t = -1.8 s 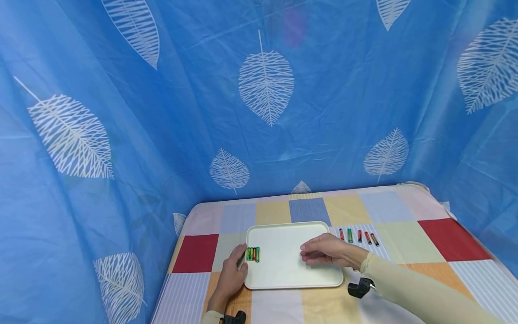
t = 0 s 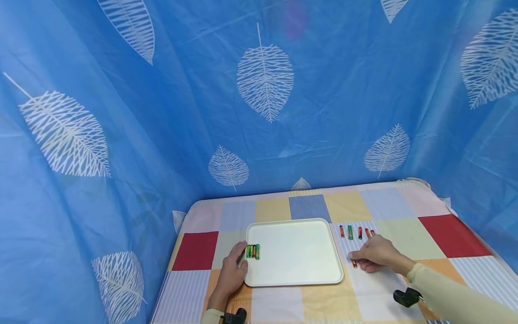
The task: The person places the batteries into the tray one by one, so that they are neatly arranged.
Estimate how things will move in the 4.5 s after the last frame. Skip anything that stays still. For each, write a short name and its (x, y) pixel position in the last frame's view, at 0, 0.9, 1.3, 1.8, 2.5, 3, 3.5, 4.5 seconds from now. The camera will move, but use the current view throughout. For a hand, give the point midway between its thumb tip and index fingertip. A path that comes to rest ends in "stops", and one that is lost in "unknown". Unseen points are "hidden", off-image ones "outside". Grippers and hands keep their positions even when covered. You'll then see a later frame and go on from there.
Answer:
red and black battery: (354, 261) (360, 261) (354, 253) (322, 250) (283, 251) (266, 249) (261, 251) (262, 251)
right hand: (359, 261) (362, 259) (356, 251) (323, 248) (284, 250) (266, 249) (263, 250) (276, 246)

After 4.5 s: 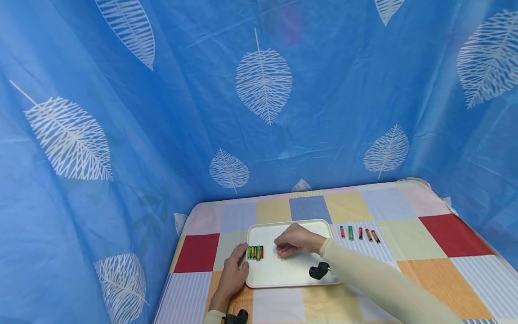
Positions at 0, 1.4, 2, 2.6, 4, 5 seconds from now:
red and black battery: (376, 236) (376, 236) (376, 236) (376, 236) (371, 225) (310, 239)
right hand: (276, 247) (370, 226) (390, 224) (379, 232) (372, 224) (311, 237)

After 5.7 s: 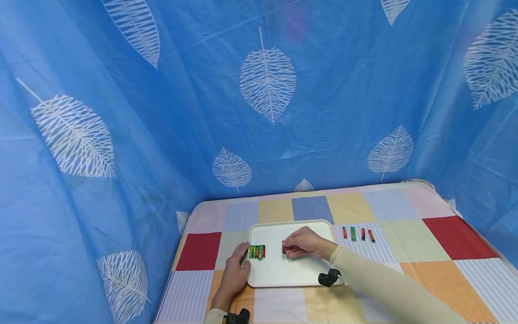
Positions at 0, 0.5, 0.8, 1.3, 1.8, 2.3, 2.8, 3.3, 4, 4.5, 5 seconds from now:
red and black battery: (283, 248) (270, 253) stops
right hand: (285, 247) (271, 252) (269, 251) (270, 251) (276, 249) (299, 244) (332, 237) (367, 229) (383, 228) (381, 233) (377, 236)

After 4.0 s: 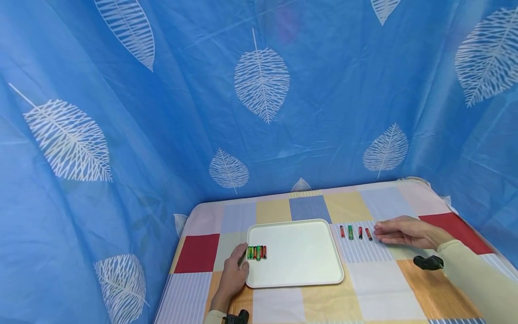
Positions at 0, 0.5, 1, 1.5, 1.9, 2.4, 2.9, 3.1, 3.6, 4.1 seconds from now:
red and black battery: (368, 234) (368, 234) (368, 234) (370, 236) (370, 236) (358, 229) (330, 231) (317, 235) (294, 248) (277, 255)
right hand: (379, 227) (377, 232) (373, 234) (373, 236) (373, 234) (359, 227) (331, 229) (318, 234) (295, 247) (279, 254)

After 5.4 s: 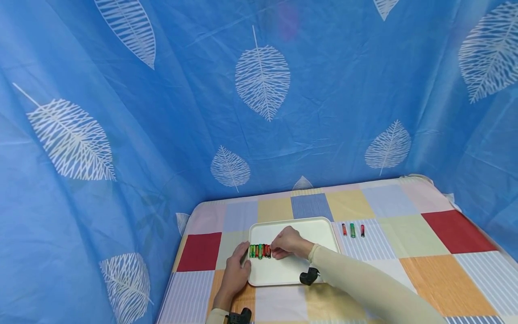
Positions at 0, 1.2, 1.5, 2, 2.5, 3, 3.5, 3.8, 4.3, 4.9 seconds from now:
red and black battery: (363, 230) (363, 230) (363, 230) (363, 230) (363, 230) (363, 230) (363, 230) (362, 230) (364, 231) (355, 224)
right hand: (272, 251) (298, 241) (310, 236) (341, 231) (369, 226) (370, 225) (366, 228) (367, 231) (368, 232) (356, 222)

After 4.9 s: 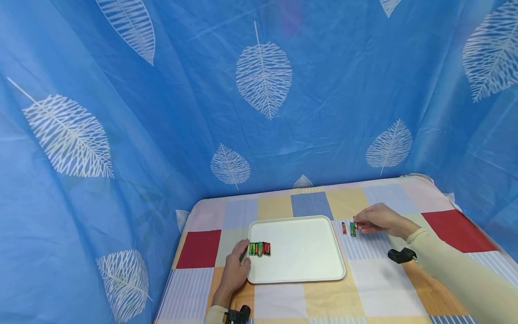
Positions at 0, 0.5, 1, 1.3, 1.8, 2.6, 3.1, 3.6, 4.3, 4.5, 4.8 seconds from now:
red and black battery: (355, 223) (334, 225) (313, 238) (299, 244) (277, 247) (256, 246) stops
right hand: (357, 221) (336, 222) (314, 238) (300, 243) (278, 246) (256, 244) (255, 246) (254, 246) (259, 243) (264, 240) (279, 238)

